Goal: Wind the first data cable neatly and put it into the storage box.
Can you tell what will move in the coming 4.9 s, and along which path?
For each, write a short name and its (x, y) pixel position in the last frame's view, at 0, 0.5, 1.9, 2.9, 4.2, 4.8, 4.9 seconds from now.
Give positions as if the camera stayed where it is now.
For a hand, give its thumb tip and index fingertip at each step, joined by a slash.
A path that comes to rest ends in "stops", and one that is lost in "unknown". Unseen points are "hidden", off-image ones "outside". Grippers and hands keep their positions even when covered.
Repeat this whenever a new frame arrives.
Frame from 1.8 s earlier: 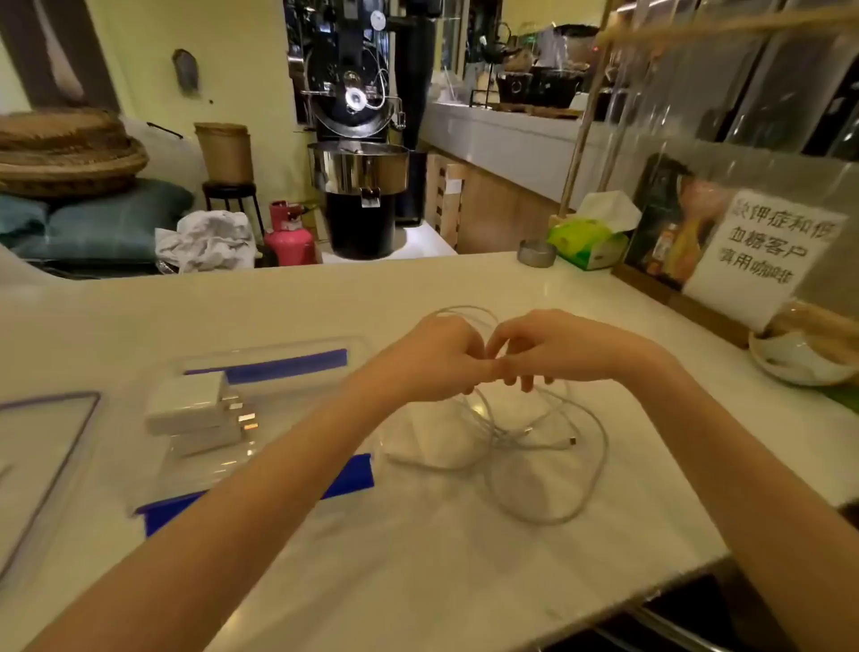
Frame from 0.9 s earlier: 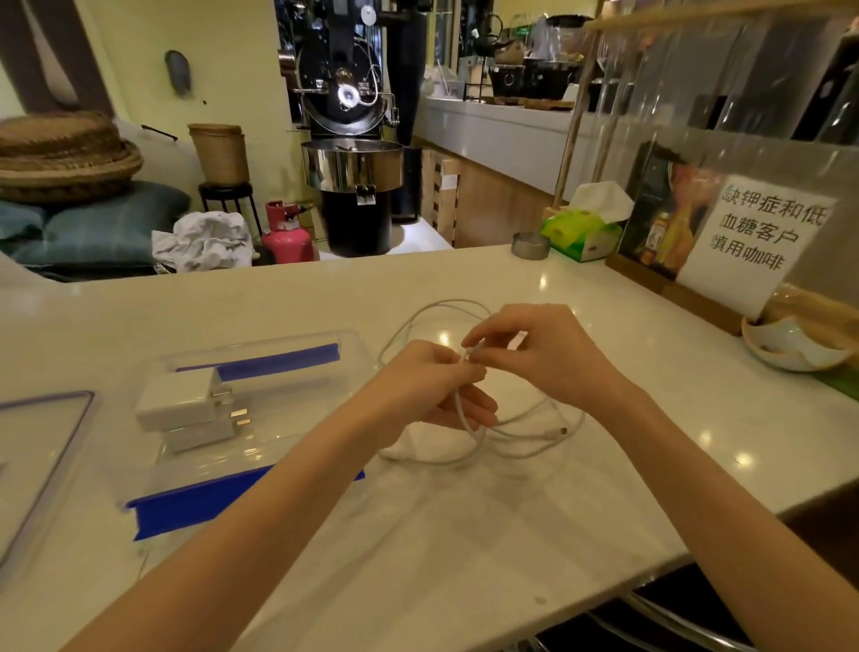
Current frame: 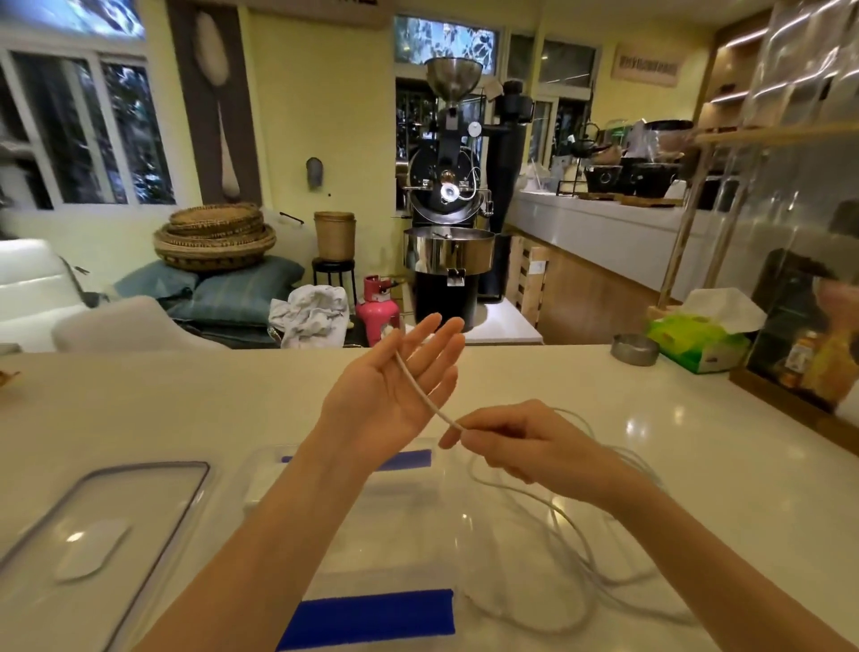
white data cable: (517, 491) (500, 464) (434, 412) (414, 370) (402, 373) (432, 378) (412, 370)
left hand: (403, 328)/(449, 318) (411, 313)/(469, 358) (454, 341)/(496, 395) (402, 299)/(476, 324) (389, 296)/(456, 318) (430, 345)/(458, 374) (409, 338)/(442, 360)
right hand: (459, 431)/(436, 444) (465, 417)/(489, 452) (452, 385)/(451, 410) (414, 416)/(440, 447) (414, 413)/(425, 441) (438, 351)/(441, 389) (427, 360)/(422, 402)

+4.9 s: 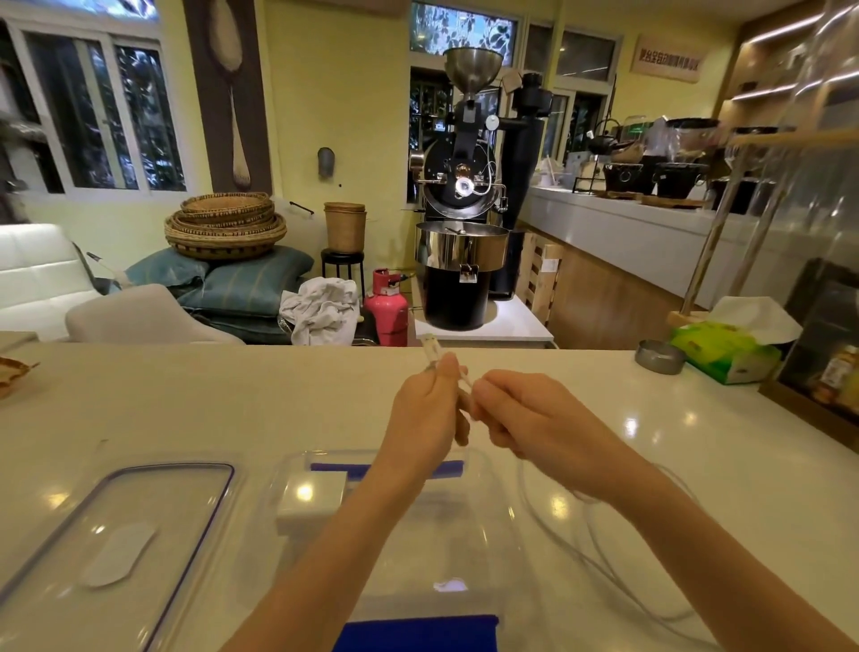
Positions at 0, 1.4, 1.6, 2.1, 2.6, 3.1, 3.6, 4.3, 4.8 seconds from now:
white data cable: (454, 383) (495, 431) (490, 413) (450, 373) (458, 403) (468, 421) (481, 392) (495, 390) (486, 394)
left hand: (449, 348)/(479, 371) (516, 401)/(529, 461) (508, 393)/(521, 444) (457, 347)/(495, 382) (470, 361)/(473, 393) (480, 358)/(492, 403) (452, 359)/(483, 363) (471, 377)/(485, 371) (475, 395)/(473, 397)
right hand: (472, 375)/(470, 421) (495, 421)/(523, 416) (491, 398)/(503, 405) (477, 389)/(461, 390) (549, 337)/(497, 390) (490, 389)/(466, 407) (506, 374)/(487, 390) (519, 370)/(503, 391) (508, 376)/(494, 385)

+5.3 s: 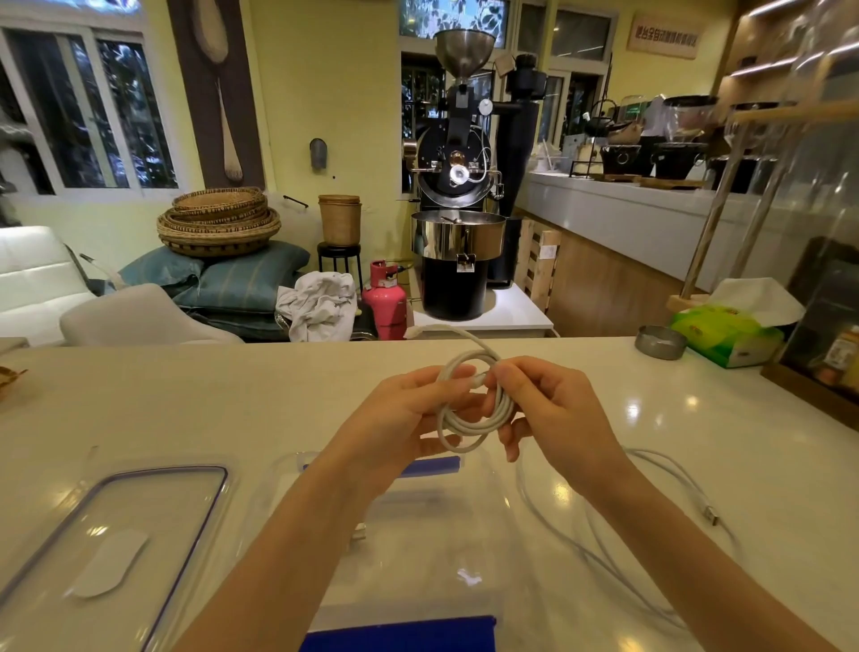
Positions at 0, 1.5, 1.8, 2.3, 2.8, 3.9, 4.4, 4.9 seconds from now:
white data cable: (475, 395) (489, 384) (481, 385) (500, 408) (461, 380) (530, 428) (498, 402) (473, 394)
left hand: (480, 383)/(493, 387) (474, 361)/(498, 370) (462, 362)/(481, 368) (483, 389)/(495, 390) (434, 356)/(447, 355) (518, 405)/(538, 417) (477, 382)/(496, 391) (454, 372)/(472, 378)
right hand: (495, 366)/(475, 384) (507, 358)/(488, 381) (501, 361)/(482, 335) (541, 342)/(529, 328) (527, 345)/(525, 350) (505, 369)/(498, 386) (590, 314)/(587, 295) (523, 376)/(506, 367)

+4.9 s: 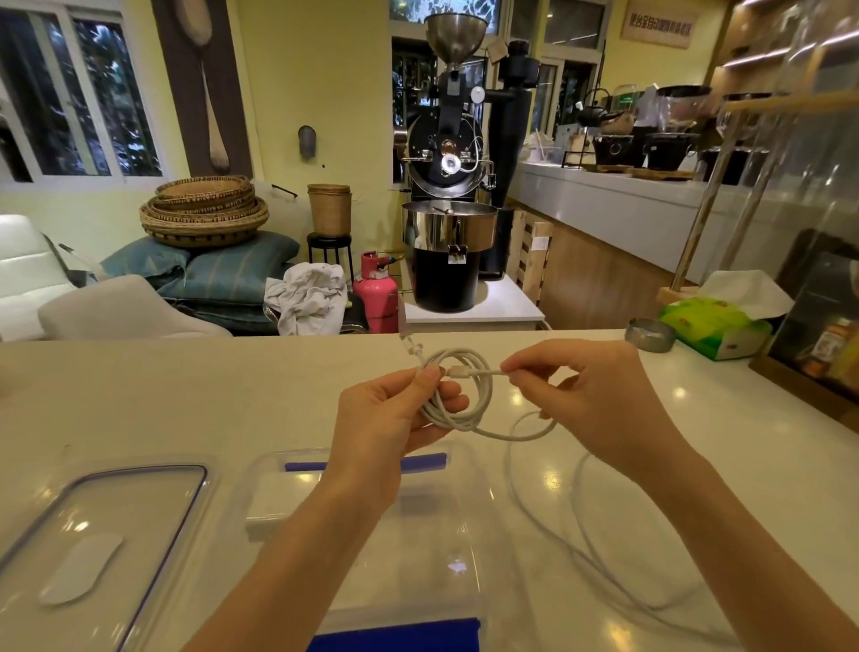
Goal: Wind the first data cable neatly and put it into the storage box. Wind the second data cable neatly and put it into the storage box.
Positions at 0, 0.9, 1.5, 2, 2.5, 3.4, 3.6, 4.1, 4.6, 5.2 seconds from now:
white data cable: (459, 391) (488, 414) (502, 419) (496, 438) (508, 458) (472, 416) (469, 425) (426, 501) (419, 546) (432, 554)
left hand: (439, 368)/(458, 375) (472, 387)/(494, 397) (485, 399)/(504, 408) (493, 405)/(513, 413) (514, 439)/(533, 444) (465, 386)/(485, 398) (467, 392)/(441, 374) (426, 485)/(410, 480) (406, 514)/(388, 525) (500, 464)/(505, 459)
right hand: (510, 372)/(493, 363) (509, 366)/(467, 368) (563, 326)/(562, 313) (482, 364)/(459, 339) (488, 373)/(467, 384) (485, 393)/(472, 370) (481, 394)/(468, 381) (434, 468)/(439, 448) (428, 485)/(434, 471) (536, 453)/(520, 451)

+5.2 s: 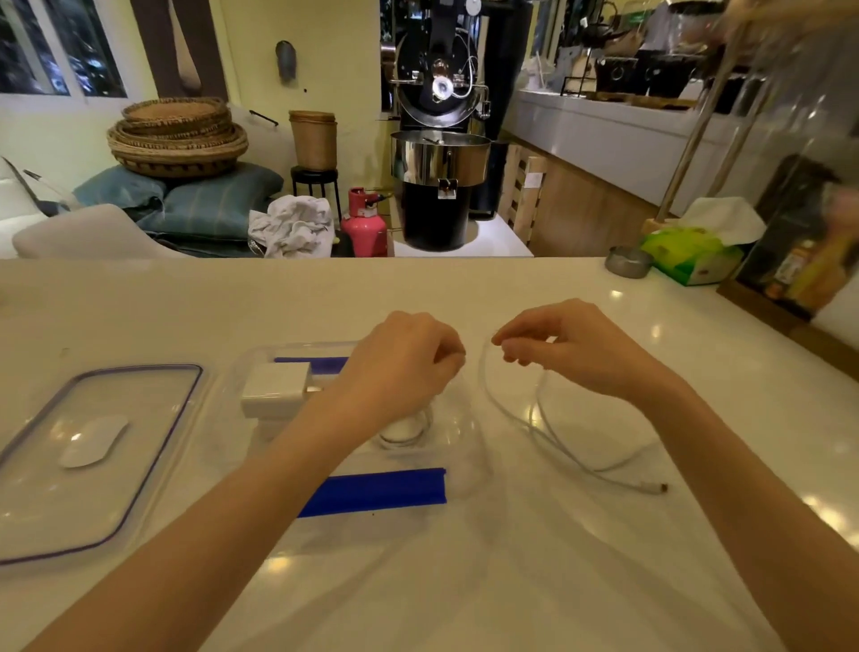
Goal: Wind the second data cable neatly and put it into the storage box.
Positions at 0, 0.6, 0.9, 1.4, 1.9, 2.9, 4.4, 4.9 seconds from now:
white data cable: (564, 423) (573, 384) (577, 383) (595, 392) (576, 392) (475, 348) (472, 332) (435, 305)
left hand: (467, 347)/(472, 347) (570, 446)/(579, 437) (578, 428)/(584, 428) (557, 343)/(556, 338) (538, 315)/(573, 332) (441, 223)/(496, 257) (465, 213)/(518, 262) (417, 246)/(465, 266)
right hand: (500, 341)/(486, 341) (585, 475)/(579, 465) (585, 448)/(577, 445) (599, 366)/(583, 370) (506, 297)/(495, 304) (442, 345)/(469, 362) (447, 323)/(505, 340) (451, 239)/(438, 287)

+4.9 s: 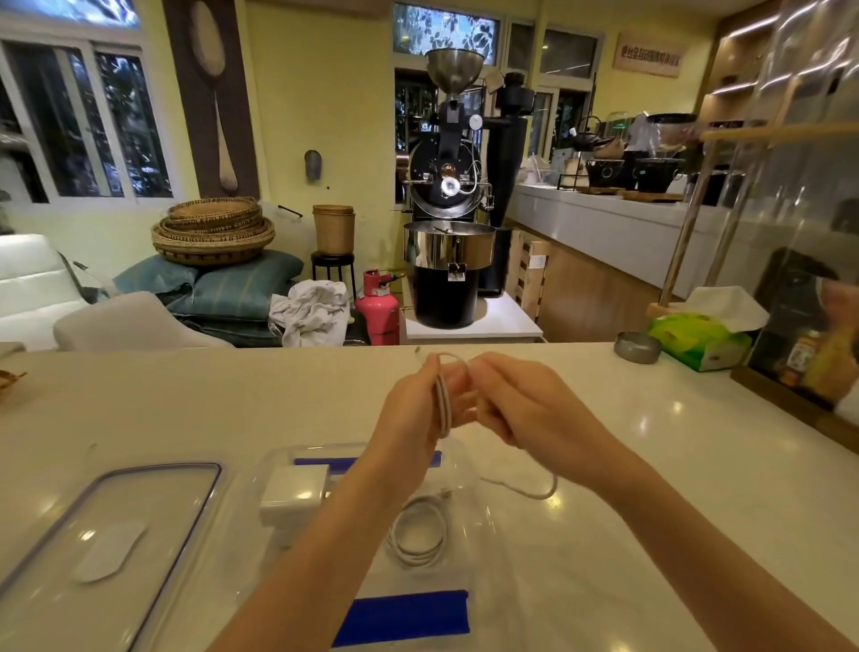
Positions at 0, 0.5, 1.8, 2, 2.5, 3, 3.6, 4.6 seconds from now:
white data cable: (456, 417) (437, 400) (427, 378) (418, 383) (429, 378) (439, 398) (402, 368) (462, 423)
left hand: (437, 355)/(482, 372) (409, 317)/(471, 321) (398, 330)/(436, 330) (389, 322)/(452, 323) (441, 324)/(513, 349) (458, 383)/(477, 409) (381, 304)/(433, 306) (478, 419)/(469, 459)
right hand: (470, 357)/(460, 404) (436, 421)/(431, 459) (433, 371)/(412, 396) (420, 404)/(420, 441) (446, 442)/(501, 450) (450, 380)/(443, 402) (422, 420)/(417, 461) (465, 413)/(466, 414)

